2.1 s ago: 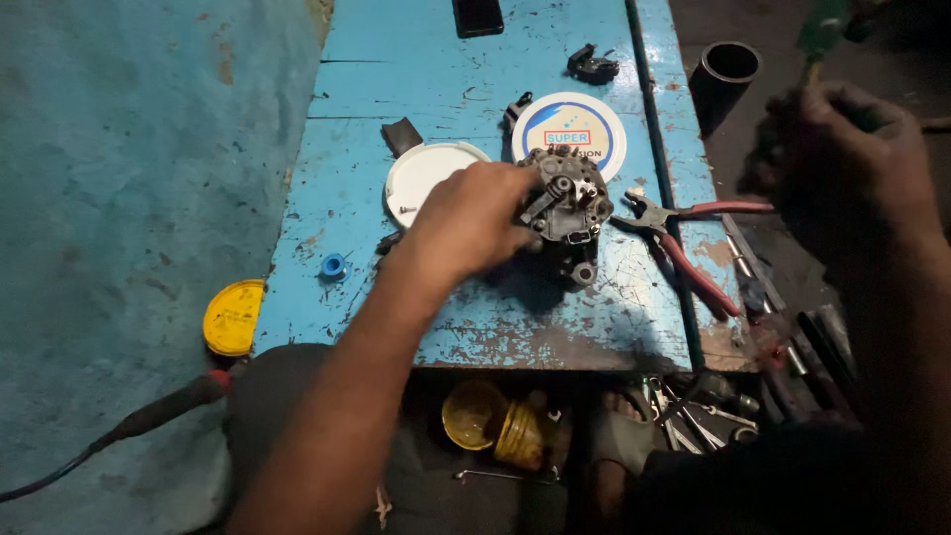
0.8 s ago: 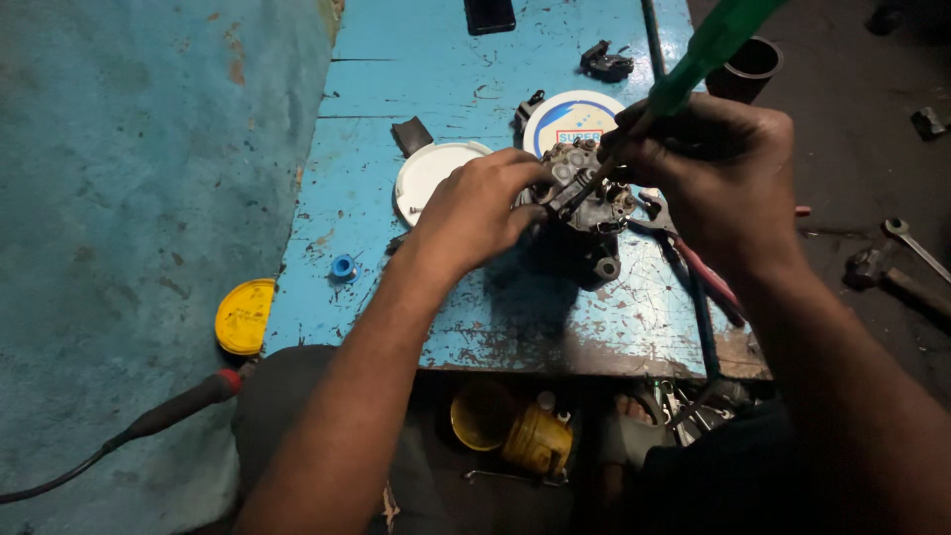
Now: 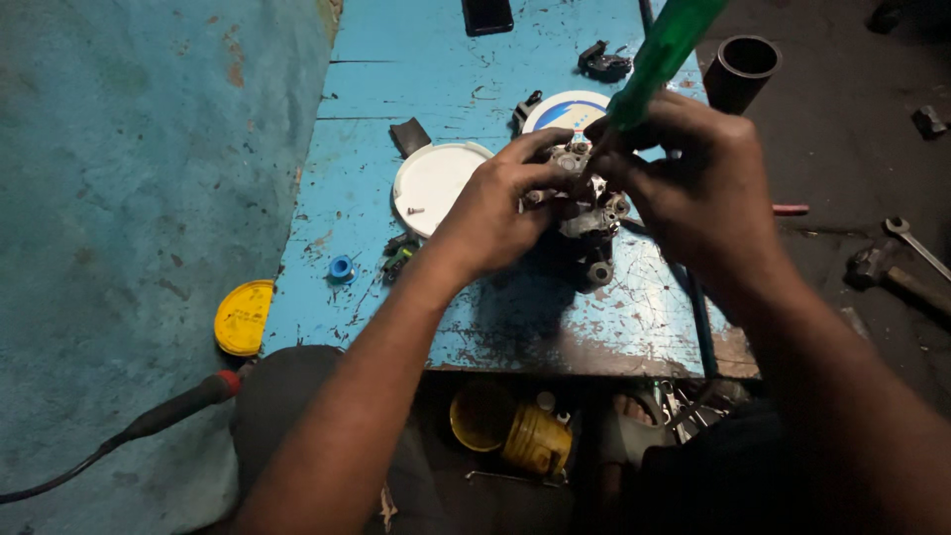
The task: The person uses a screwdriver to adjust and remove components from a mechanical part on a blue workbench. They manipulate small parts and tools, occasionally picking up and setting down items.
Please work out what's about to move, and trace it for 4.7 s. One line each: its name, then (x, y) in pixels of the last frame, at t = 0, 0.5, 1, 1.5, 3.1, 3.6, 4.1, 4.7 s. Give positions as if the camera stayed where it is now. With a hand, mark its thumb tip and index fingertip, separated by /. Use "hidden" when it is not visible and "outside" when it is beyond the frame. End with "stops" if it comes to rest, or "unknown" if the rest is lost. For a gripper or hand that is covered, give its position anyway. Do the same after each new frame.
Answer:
green-handled screwdriver: (627, 107) (620, 119) (616, 95) (611, 98) hidden (610, 89) (635, 73) (655, 91)
metal alternator body: (580, 208) (575, 200) (578, 189) (574, 188) (574, 182) (576, 187) (578, 187) (583, 204)
left hand: (558, 214)/(582, 188) (581, 261)/(549, 130) (599, 243)/(545, 127) (604, 238)/(539, 134) (601, 224)/(543, 129) (603, 234)/(539, 133) (608, 225)/(527, 135) (574, 259)/(542, 132)
right hand: (599, 160)/(595, 140) (675, 23)/(629, 42) outside/(654, 25) (657, 17)/(642, 42) unknown

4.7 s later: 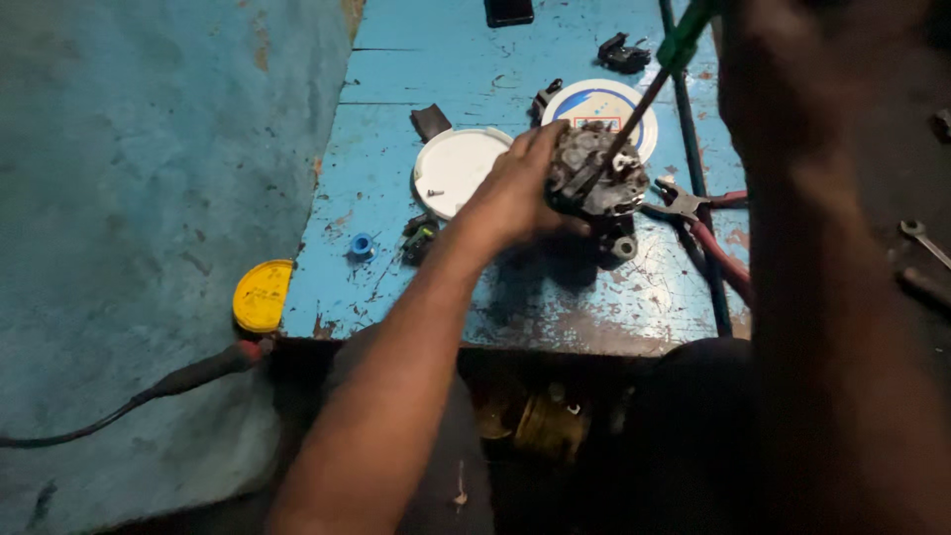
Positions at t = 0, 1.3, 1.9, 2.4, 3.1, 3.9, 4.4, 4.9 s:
green-handled screwdriver: (672, 56) (605, 78) (610, 71) (606, 74) (629, 46) (605, 87) (611, 92) (627, 97)
left hand: (586, 238)/(558, 114) (590, 146)/(603, 109) (587, 165)/(612, 109) (593, 143)/(614, 111) (602, 148)/(620, 112) (617, 171)/(590, 137) (597, 166)/(586, 140) (578, 187)/(603, 151)
right hand: outside (635, 54)/(654, 53) (624, 51)/(654, 46) (623, 54)/(662, 41) (618, 37)/(670, 18) (603, 129)/(606, 71) (591, 138)/(592, 77) (606, 142)/(605, 84)

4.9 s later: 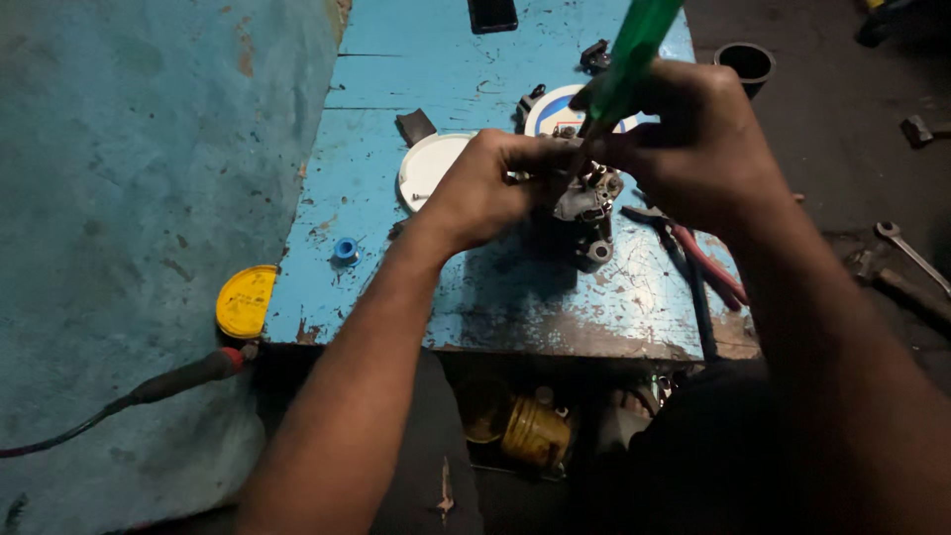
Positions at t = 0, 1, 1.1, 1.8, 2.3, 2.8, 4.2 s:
green-handled screwdriver: (606, 104) (582, 85) (590, 92) (656, 134) (692, 109) (670, 126) (736, 80)
left hand: (562, 193)/(586, 157) (582, 193)/(552, 172) (576, 189)/(557, 169) (511, 158)/(498, 143) (514, 160)/(502, 145) (517, 160)/(505, 147) (555, 183)/(504, 104)
right hand: (588, 148)/(586, 92) (569, 159)/(573, 133) (566, 154)/(567, 130) (596, 159)/(608, 142) (608, 148)/(621, 140) (599, 160)/(612, 149) (641, 132)/(680, 105)

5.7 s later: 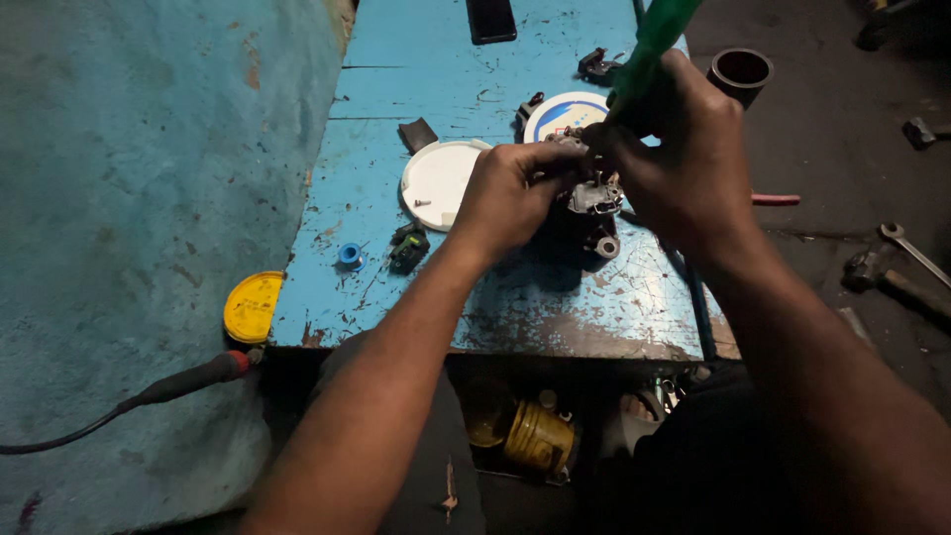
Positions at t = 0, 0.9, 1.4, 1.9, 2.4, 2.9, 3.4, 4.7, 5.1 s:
green-handled screwdriver: (630, 86) (630, 88) (615, 82) (610, 76) (617, 79) (599, 93) (617, 89) (607, 84) (594, 88)
right hand: (602, 131)/(617, 98) (590, 138)/(595, 104) (576, 146)/(583, 109) (588, 132)/(584, 97) (588, 136)/(592, 104) (577, 144)/(580, 120) (581, 136)/(584, 111) (585, 133)/(588, 97) (577, 144)/(584, 125)

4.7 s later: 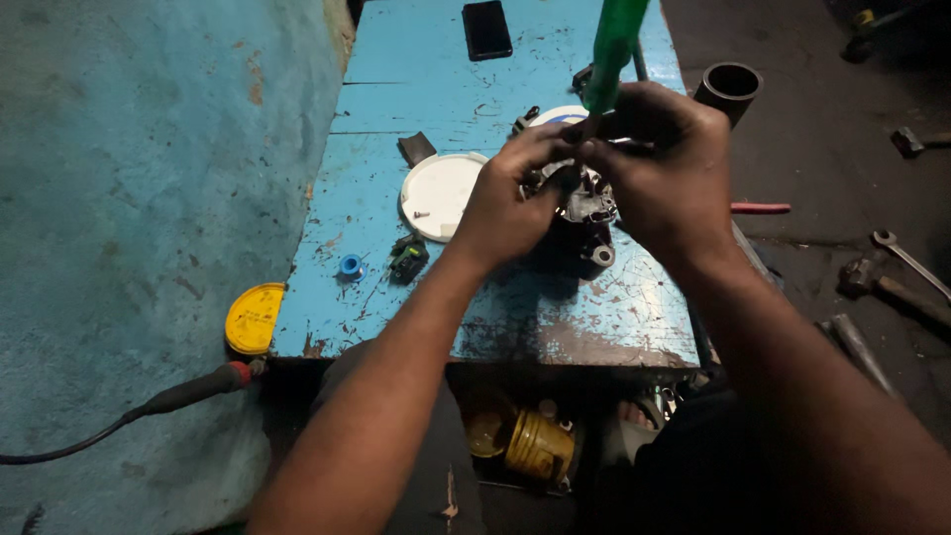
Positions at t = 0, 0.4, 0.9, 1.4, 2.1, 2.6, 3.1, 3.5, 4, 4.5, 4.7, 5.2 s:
green-handled screwdriver: (600, 95) (588, 99) (637, 75) (732, 47) (766, 73) (720, 140) (654, 199) (649, 200) (638, 188) (635, 184) (653, 166) (712, 147)
metal alternator body: (574, 202) (571, 202) (578, 194) (578, 194) (578, 194) (578, 194) (583, 192) (584, 192) (586, 190) (589, 191) (596, 189) (596, 189)
black voltage regulator with metal plate: (585, 207) (585, 207) (585, 207) (585, 207) (585, 207) (582, 193) (585, 195) (586, 196) (586, 194) (590, 195) (599, 186) (607, 143)
small dark screw: hidden hidden (568, 198) (509, 192) (440, 186) stops
left hand: (569, 182)/(583, 148) (580, 182)/(567, 154) (543, 215)/(565, 188) (460, 196)/(447, 183) (563, 190)/(547, 167) (562, 199)/(550, 182) (565, 196)/(549, 194) (565, 199)/(548, 195) (567, 196)/(554, 188) (570, 198)/(554, 191) (582, 188)/(563, 175) (591, 172)/(582, 126)
right hand: (580, 142)/(582, 108) (573, 153)/(579, 134) (601, 131)/(594, 115) (664, 90)/(663, 79) (739, 114)/(729, 118) (705, 171)/(698, 175) (625, 208)/(634, 220) (626, 205)/(624, 228) (618, 197)/(614, 225) (627, 194)/(629, 226) (644, 162)/(632, 206) (667, 173)/(672, 169)

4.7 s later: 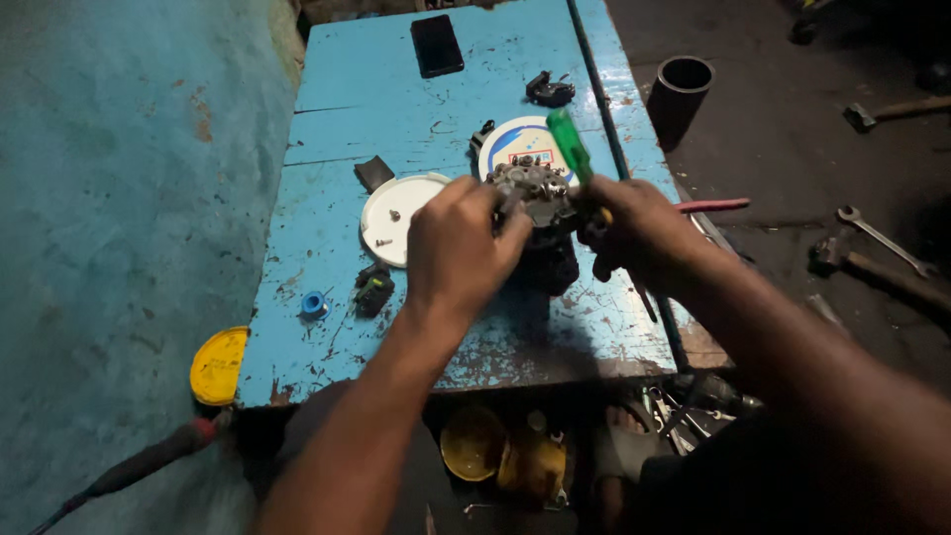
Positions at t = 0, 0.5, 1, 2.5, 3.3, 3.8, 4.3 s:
green-handled screwdriver: (588, 184) (638, 163) (647, 175) (578, 261) (585, 249) stops
black voltage regulator with metal plate: (535, 211) (535, 170) (545, 186) (517, 162) (553, 193) (557, 194) (546, 233)
left hand: (520, 214)/(500, 201) (521, 201)/(508, 154) (498, 229)/(521, 140) (503, 206)/(504, 139) (537, 221)/(494, 101) (546, 225)/(502, 101) (563, 263)/(550, 224)
right hand: (579, 181)/(573, 224) (599, 193)/(607, 186) (605, 202)/(606, 163) (580, 270)/(604, 228) (602, 211)/(595, 224) (621, 197)/(610, 218) (642, 193)/(636, 200)

